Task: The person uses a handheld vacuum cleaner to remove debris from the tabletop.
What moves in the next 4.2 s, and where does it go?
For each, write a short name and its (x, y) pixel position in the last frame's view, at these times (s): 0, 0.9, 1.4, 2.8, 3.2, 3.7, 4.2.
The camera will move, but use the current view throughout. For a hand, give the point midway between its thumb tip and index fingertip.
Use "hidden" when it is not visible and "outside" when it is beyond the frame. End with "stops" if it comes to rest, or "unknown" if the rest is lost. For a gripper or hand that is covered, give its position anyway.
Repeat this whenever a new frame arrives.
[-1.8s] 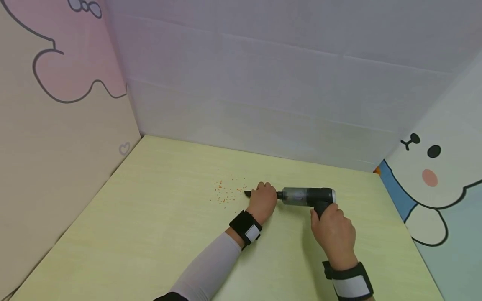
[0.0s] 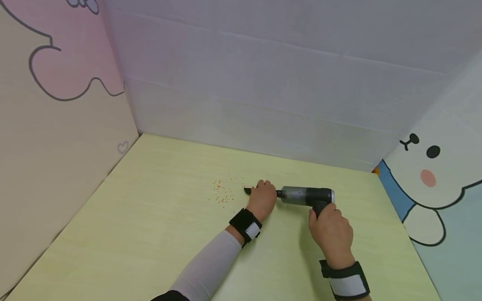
black handheld vacuum cleaner: (304, 196) (305, 193) (303, 190) (300, 185) (297, 184) (294, 183) (291, 182)
left hand: (268, 193) (269, 190) (268, 188) (266, 182) (264, 182) (262, 180) (259, 179)
right hand: (320, 216) (318, 213) (317, 210) (313, 204) (311, 202) (308, 201) (305, 200)

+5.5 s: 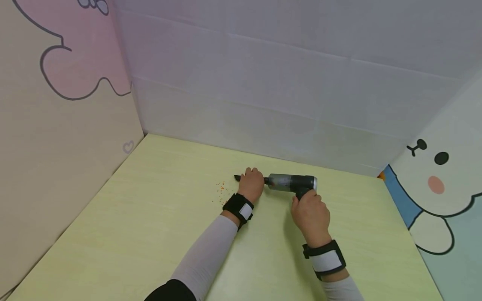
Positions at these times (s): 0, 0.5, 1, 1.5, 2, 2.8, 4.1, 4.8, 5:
black handheld vacuum cleaner: (289, 183) (291, 185) (293, 188) (294, 192) (295, 193) (296, 195) (299, 192) stops
left hand: (257, 181) (258, 182) (259, 185) (261, 187) (261, 190) (261, 192) stops
right hand: (303, 200) (304, 203) (307, 207) (309, 210) (310, 212) (311, 214) (315, 211) stops

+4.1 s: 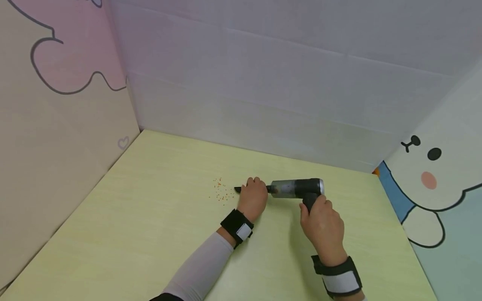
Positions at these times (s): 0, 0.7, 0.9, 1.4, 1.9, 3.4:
black handheld vacuum cleaner: (294, 188) (291, 188) (293, 188) (291, 188) (290, 190) (285, 196)
left hand: (259, 189) (257, 190) (258, 190) (256, 191) (255, 193) (250, 198)

